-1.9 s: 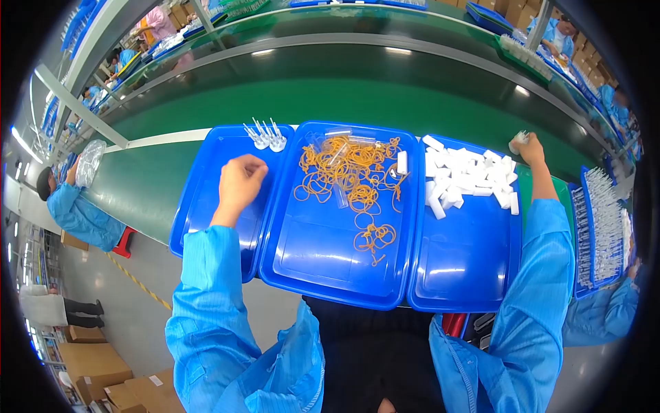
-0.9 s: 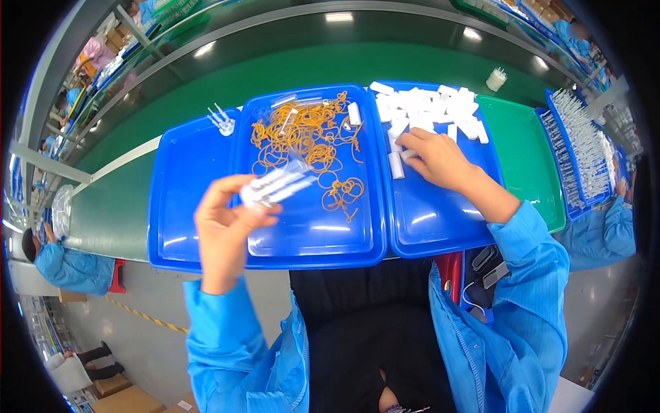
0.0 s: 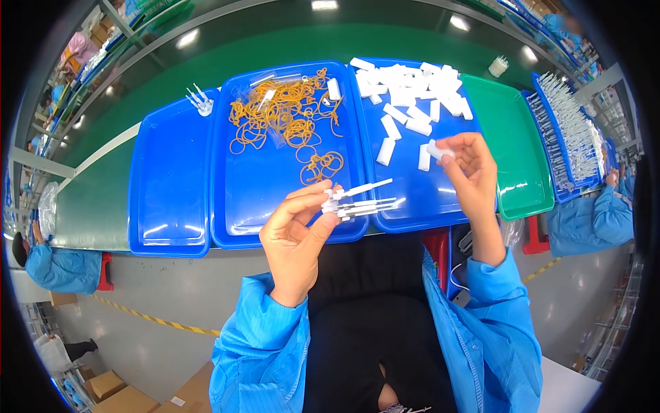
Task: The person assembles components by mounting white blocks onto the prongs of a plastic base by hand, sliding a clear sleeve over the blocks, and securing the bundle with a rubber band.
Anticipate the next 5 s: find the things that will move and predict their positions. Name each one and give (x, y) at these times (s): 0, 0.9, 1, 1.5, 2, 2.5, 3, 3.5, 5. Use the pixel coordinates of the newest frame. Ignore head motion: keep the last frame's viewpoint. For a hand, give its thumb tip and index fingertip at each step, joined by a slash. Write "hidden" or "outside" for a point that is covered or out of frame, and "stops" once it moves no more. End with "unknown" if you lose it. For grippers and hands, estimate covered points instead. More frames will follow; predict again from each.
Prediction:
white block: (439, 152) (394, 191) (398, 183) (375, 202) (359, 209) (364, 213) (374, 221) (370, 221) (368, 217)
white block: (424, 158) (424, 158) (424, 158) (424, 158) (424, 158) (426, 161) (394, 190) (364, 203) (361, 200)
white block: (386, 152) (386, 152) (386, 152) (386, 152) (386, 152) (386, 152) (386, 152) (386, 152) (401, 186)
left hand: (337, 218)/(324, 191) (347, 223)/(330, 204) (351, 222)/(334, 203) (345, 220)/(329, 203) (343, 216)/(331, 193) (335, 215)/(334, 198) (351, 232)/(344, 211) (353, 231)/(345, 208) (344, 226)/(334, 195)
right hand: (446, 156)/(447, 144) (411, 184)/(421, 175) (411, 181)/(419, 172) (394, 197)/(399, 187) (389, 205)/(388, 190) (420, 157)/(425, 149) (406, 185)/(416, 167) (381, 204)/(382, 185) (404, 183)/(409, 174)

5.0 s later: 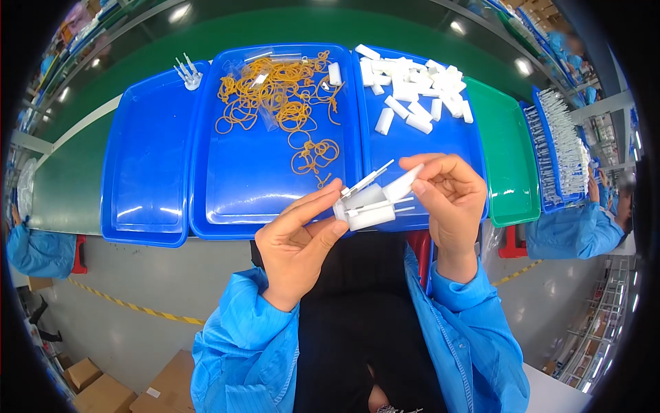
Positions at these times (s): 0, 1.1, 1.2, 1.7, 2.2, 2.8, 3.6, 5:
white pronged plastic base: (343, 209) (341, 203) (341, 203) (325, 204) (341, 213) (344, 213) (326, 205) (328, 205)
white block: (371, 216) (368, 212) (369, 209) (358, 205) (374, 217) (371, 219) (355, 210) (357, 211)
white block: (402, 184) (366, 191) (366, 187) (346, 180) (355, 185) (355, 185) (344, 181) (344, 183)
white block: (385, 121) (385, 121) (382, 127) (413, 159) (388, 181) (362, 200) (351, 193) hidden
white block: (419, 123) (419, 123) (419, 123) (419, 123) (419, 123) (419, 123) (420, 132) (390, 175)
left hand: (344, 224)/(336, 189) (339, 219)/(332, 190) (339, 219)/(332, 193) (335, 219)/(319, 180) (348, 233)/(337, 191) (349, 231)/(339, 193) (335, 224)/(330, 196) (334, 226)/(329, 203)
right hand: (414, 183)/(421, 174) (411, 137)/(405, 111) (395, 140)/(385, 115) (419, 160)/(415, 136) (408, 183)/(414, 173) (387, 208)/(375, 185) (425, 136)/(423, 124) (405, 184)/(409, 169)

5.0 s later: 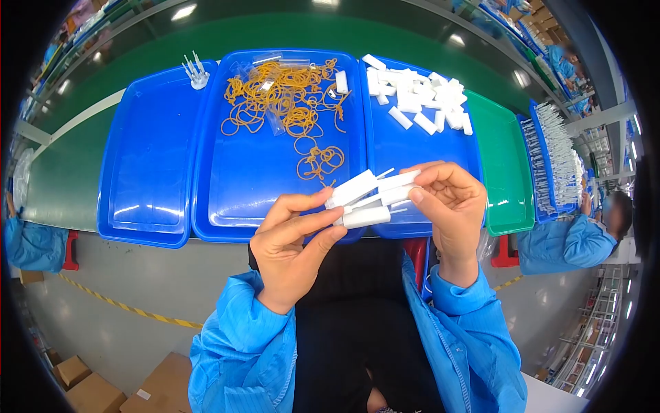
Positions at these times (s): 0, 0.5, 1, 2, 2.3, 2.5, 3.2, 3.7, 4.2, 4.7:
white pronged plastic base: (338, 211) (341, 213) (345, 213) (379, 236) (379, 246) (375, 236) (365, 223) (302, 209) (269, 199) (264, 195)
white block: (398, 183) (385, 189) (371, 204) hidden hidden hidden hidden hidden hidden hidden
clear plastic sleeve: hidden hidden hidden (302, 63) (302, 63) (302, 63) (302, 63) (302, 63) (287, 61) (352, 90)
left hand: (343, 231)/(340, 209) (346, 228)/(344, 204) (350, 229)/(343, 197) (381, 255)/(377, 209) (383, 259)/(374, 202) (377, 249)/(367, 204) (356, 229)/(357, 197) (301, 204)/(312, 176) (282, 203)/(284, 176) (293, 207)/(281, 167)
right hand: (412, 192)/(417, 178) (398, 199)/(402, 181) (384, 208)/(393, 174) (369, 233)/(420, 156) (406, 207)/(398, 139) (395, 176)/(380, 158) (369, 185)/(387, 156) (362, 185)/(350, 157) (302, 66)/(298, 59) (359, 118)/(344, 94)

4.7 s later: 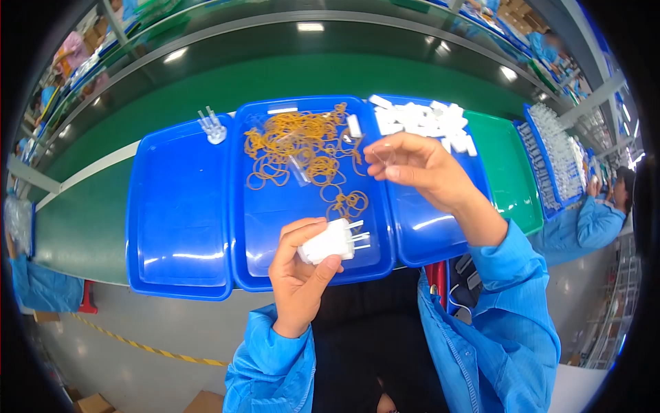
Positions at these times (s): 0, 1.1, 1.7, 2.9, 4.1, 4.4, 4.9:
white pronged plastic base: (311, 251) (377, 265) (379, 266) (365, 267) (362, 272) (362, 272) (373, 263)
clear plastic sleeve: (384, 157) (449, 254) (438, 248) (433, 248) (420, 256) (419, 255) (415, 233)
left hand: (338, 258)/(323, 225) (398, 272)/(393, 244) (400, 273)/(397, 253) (391, 264)/(386, 246) (388, 269)/(385, 250) (389, 270)/(386, 253) (387, 261)/(373, 235)
right hand: (386, 173)/(369, 151) (441, 267)/(428, 248) (434, 258)/(420, 240) (425, 250)/(433, 227) (412, 260)/(428, 238) (411, 258)/(425, 235) (382, 263)/(422, 205)

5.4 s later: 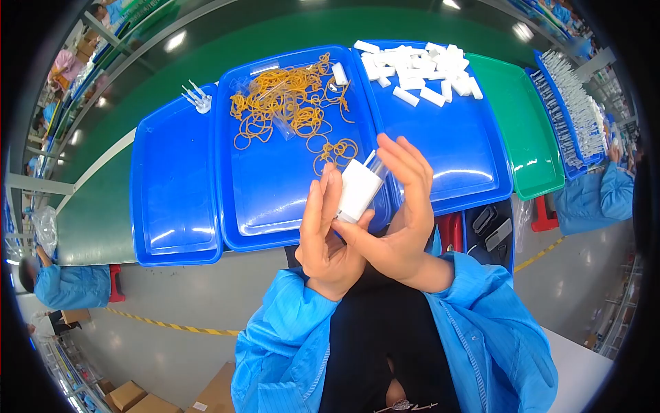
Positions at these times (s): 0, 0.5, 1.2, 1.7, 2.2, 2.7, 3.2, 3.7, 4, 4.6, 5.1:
white pronged plastic base: (349, 212) (285, 211) (270, 229) (304, 225) (303, 228) (305, 233) (304, 235) (310, 233) (323, 223) (321, 216) (276, 218)
clear plastic sleeve: (283, 128) (283, 128) (305, 135) (366, 193) (393, 175) (368, 197) (359, 198) (357, 195) (354, 170) (341, 170) (284, 166)
left hand: (368, 213)/(312, 178) (311, 210)/(272, 181) (300, 225)/(265, 197) (333, 223)/(316, 203) (334, 222)/(319, 206) (335, 225)/(319, 206) (333, 226)/(318, 208) (337, 226)/(324, 206) (339, 214)/(318, 183) (349, 214)/(299, 182) (304, 213)/(257, 190)
right hand: (344, 218)/(380, 152) (334, 176)/(338, 115) (319, 150)/(318, 138) (366, 210)/(350, 192) (408, 180)/(396, 155) (392, 194)/(382, 171) (385, 193)/(379, 174) (374, 188)/(368, 163) (328, 228)/(363, 141) (326, 220)/(338, 161) (286, 237)/(275, 164)

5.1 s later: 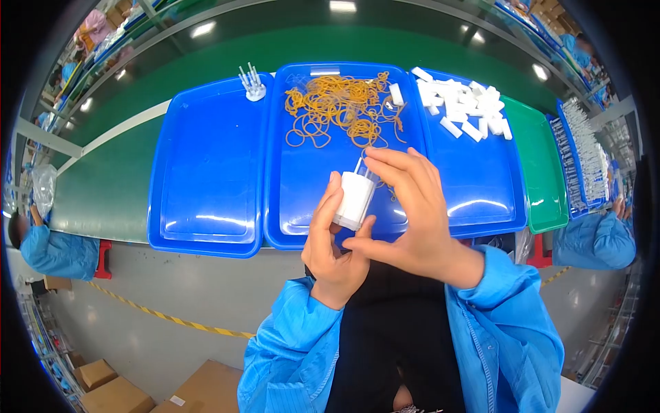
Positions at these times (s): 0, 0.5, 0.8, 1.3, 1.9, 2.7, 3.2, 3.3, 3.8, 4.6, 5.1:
white pronged plastic base: (348, 220) (346, 223) (345, 221) (312, 219) (335, 226) (375, 223) (377, 231) (374, 231) (371, 232) (375, 235) (385, 226)
clear plastic sleeve: hidden hidden hidden hidden (403, 138) (421, 221) (449, 208) (441, 213) (432, 216) (427, 214) (413, 194)
left hand: (373, 219)/(338, 189) (359, 218)/(339, 193) (365, 217)/(341, 192) (335, 214)/(309, 192) (356, 229)/(335, 201) (397, 221)/(384, 200) (403, 231)/(396, 211) (401, 230)/(396, 211) (396, 230)/(393, 211) (396, 233)/(397, 216) (400, 221)/(379, 201)
right hand: (357, 240)/(369, 167) (353, 208)/(368, 174) (351, 211)/(370, 177) (361, 162)/(361, 116) (390, 159)/(378, 137) (442, 233)/(430, 192) (454, 213)/(456, 196) (448, 216)/(448, 198) (437, 222)/(436, 205) (426, 217)/(429, 194) (378, 232)/(425, 161)

